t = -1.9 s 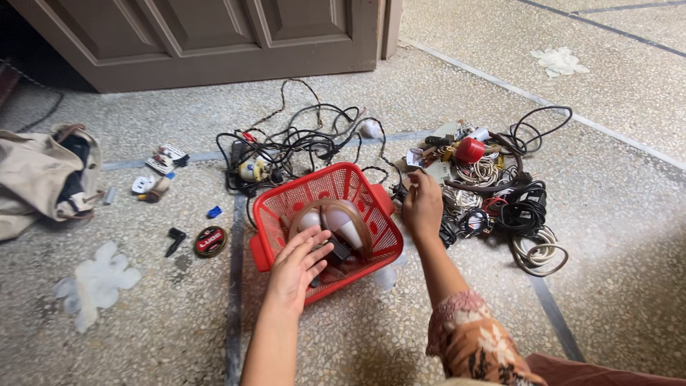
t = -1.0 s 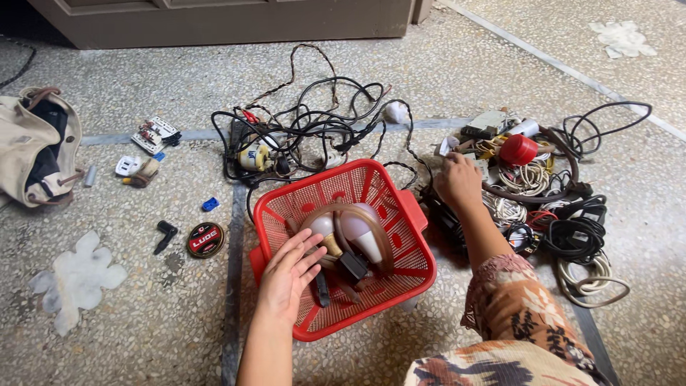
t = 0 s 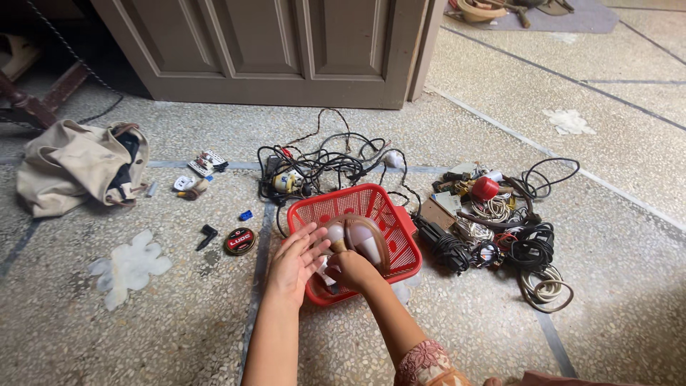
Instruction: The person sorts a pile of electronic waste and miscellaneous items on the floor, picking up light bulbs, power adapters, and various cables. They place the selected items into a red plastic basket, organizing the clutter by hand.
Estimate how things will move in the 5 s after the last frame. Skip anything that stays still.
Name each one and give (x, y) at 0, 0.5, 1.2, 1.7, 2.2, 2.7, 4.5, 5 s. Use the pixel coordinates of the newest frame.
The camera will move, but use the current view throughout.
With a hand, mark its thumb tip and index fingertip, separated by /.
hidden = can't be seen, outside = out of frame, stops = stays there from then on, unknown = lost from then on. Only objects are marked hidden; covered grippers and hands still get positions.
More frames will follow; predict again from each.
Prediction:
red plastic basket: (353, 242) (353, 242) (353, 242) (341, 244) (342, 245) (353, 240) (368, 206) (368, 206)
white plug adapter: (326, 271) (337, 236) stops
flat wooden block: (434, 213) (434, 213) (434, 213) (434, 213) (434, 209) (430, 202) (382, 254) (382, 254)
left hand: (304, 238)/(312, 225) (309, 240)/(317, 228) (341, 247)/(345, 241) (357, 292)/(363, 275) (361, 282)/(356, 287) (369, 299)/(363, 266) (282, 276)/(272, 281) (286, 326)/(267, 325)
right hand: (329, 274)/(332, 273) (347, 260)/(344, 255) (428, 247)/(434, 219) (432, 251)/(439, 227) (441, 220)/(447, 217) (443, 205)/(439, 197) (440, 199)/(437, 188) (436, 181)/(437, 170)

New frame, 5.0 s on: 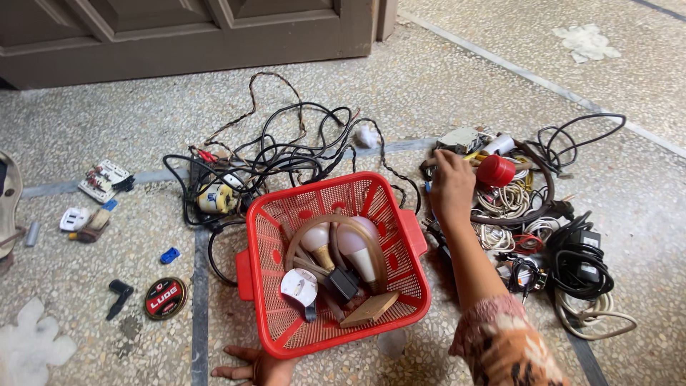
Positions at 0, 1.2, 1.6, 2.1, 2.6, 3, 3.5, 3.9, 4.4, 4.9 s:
short brown hose piece: hidden hidden hidden (443, 141) (391, 207) (403, 204) (321, 259) (313, 251) stops
left hand: outside (289, 327)/(223, 347) (282, 330)/(223, 354) (262, 339)/(218, 364) (256, 339)/(220, 360) (247, 344)/(219, 359) (237, 350)/(223, 356) outside/(202, 378) (280, 332)/(221, 354) (208, 341)/(206, 342)
right hand: (433, 172)/(433, 154) (408, 186)/(414, 164) (401, 193)/(412, 173) (421, 148)/(437, 127) (403, 227)/(381, 219) (459, 221)/(403, 215) (405, 220)/(361, 225) (366, 233)/(362, 223) (368, 254)/(367, 230) (494, 255)/(445, 230)

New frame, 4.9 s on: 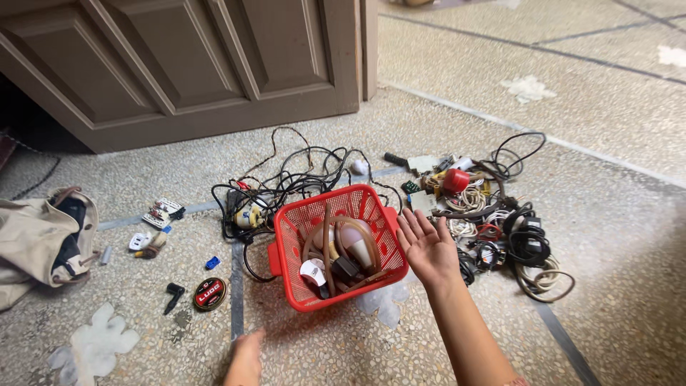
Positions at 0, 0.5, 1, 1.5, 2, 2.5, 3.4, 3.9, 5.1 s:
small red jar: (456, 180) (456, 180) (456, 180) (456, 180) (455, 186) (433, 168) (374, 202) (368, 214) (367, 215)
left hand: (250, 322)/(246, 331) (206, 203)/(222, 196) (271, 156)/(283, 153) (391, 219)/(387, 209) (433, 210)/(427, 194) (413, 178)/(416, 183) (350, 204)/(362, 201) (353, 214)/(375, 223) (345, 216)/(361, 217)
right hand: (444, 216)/(414, 209) (485, 196)/(449, 184) (510, 84)/(486, 103) (461, 167)/(456, 175) (456, 198)/(444, 175) (429, 190)/(431, 153) (374, 218)/(369, 184) (383, 218)/(371, 207) (368, 227)/(365, 197)

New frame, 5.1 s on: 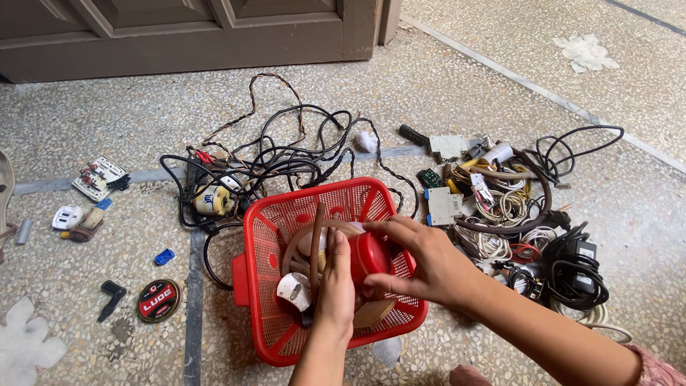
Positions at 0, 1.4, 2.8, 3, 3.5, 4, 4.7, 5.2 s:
small red jar: (369, 259) (369, 209) stops
small clear bulb: hidden (504, 184) (319, 201) (331, 202) stops
small flat white plate: (481, 190) (481, 190) (475, 179) (471, 178) (475, 168) (376, 184) (338, 196) hidden
left hand: (333, 240)/(356, 236) (381, 219)/(357, 191) (307, 198)/(303, 197) (322, 196)/(318, 194) (396, 194)/(389, 192) (359, 187)/(354, 186) (341, 192)/(335, 192) (341, 171)/(335, 173)
right hand: (369, 287)/(369, 226) (495, 183)/(500, 175) (471, 184)/(478, 168) (472, 187)/(479, 176) (470, 184)/(480, 166) (413, 201)/(414, 168) (436, 203)/(456, 184) (436, 195)/(443, 179)

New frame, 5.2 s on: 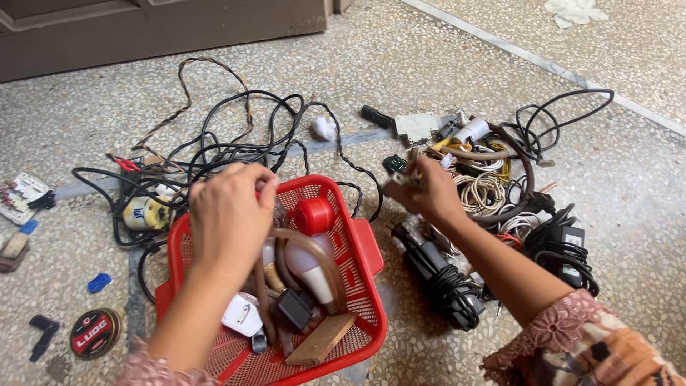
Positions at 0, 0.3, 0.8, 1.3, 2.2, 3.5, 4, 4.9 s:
grey circuit breaker with blue switch: (403, 190) (299, 169) (247, 208) (257, 208) (263, 215) stops
small green circuit board: (394, 164) (394, 164) (394, 164) (394, 164) (394, 164) (303, 230) hidden hidden
left hand: (273, 180)/(269, 182) (239, 199)/(229, 189) (235, 238)/(221, 227) (240, 236)/(227, 229) (233, 241)/(216, 235) (292, 230)/(285, 225) (304, 240)/(299, 235) (295, 240)/(294, 237)
right hand: (401, 190)/(409, 172) (314, 167)/(301, 134) (259, 203)/(243, 182) (273, 206)/(256, 199) (320, 161)/(298, 154) (367, 174)/(364, 148) (409, 190)/(411, 182) (396, 189)/(406, 185)

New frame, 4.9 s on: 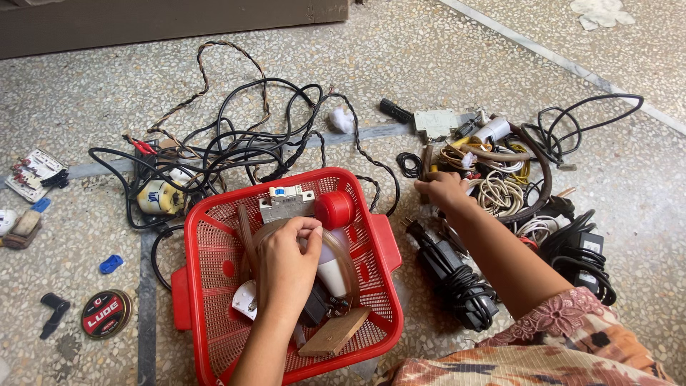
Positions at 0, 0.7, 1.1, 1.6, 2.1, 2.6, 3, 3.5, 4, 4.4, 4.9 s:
small yellow-handled tool: (433, 172) (440, 161) (337, 221) (357, 251) (357, 251) (357, 251) (357, 251) (357, 251) (357, 251) hidden hidden
black terminal strip: (397, 112) (397, 112) (397, 112) (397, 112) (396, 104) (328, 171) (286, 272) (292, 286) (292, 286) hidden hidden
pale grey circuit breaker: (436, 123) (436, 123) (436, 123) (436, 123) (436, 123) (436, 123) (436, 123) (431, 127) (428, 117) (346, 197) (281, 266)
left hand: (318, 230)/(316, 228) (321, 228)/(319, 225) (332, 218)/(330, 213) (353, 217)/(349, 208) (334, 188)/(331, 179) (328, 201)/(307, 171) (285, 278)/(275, 264) (278, 279)/(264, 267) (273, 271)/(265, 265) (311, 238)/(301, 225) (278, 263)/(270, 264)
right hand: (416, 186)/(425, 182) (418, 177)/(433, 172) (361, 235)/(341, 232) (430, 153)/(425, 141) (398, 136)/(400, 122) (350, 166)/(340, 165) (455, 164)/(445, 155) (437, 144)/(435, 108) (430, 118)/(436, 111) (359, 185)/(352, 178) (462, 299)/(427, 275)

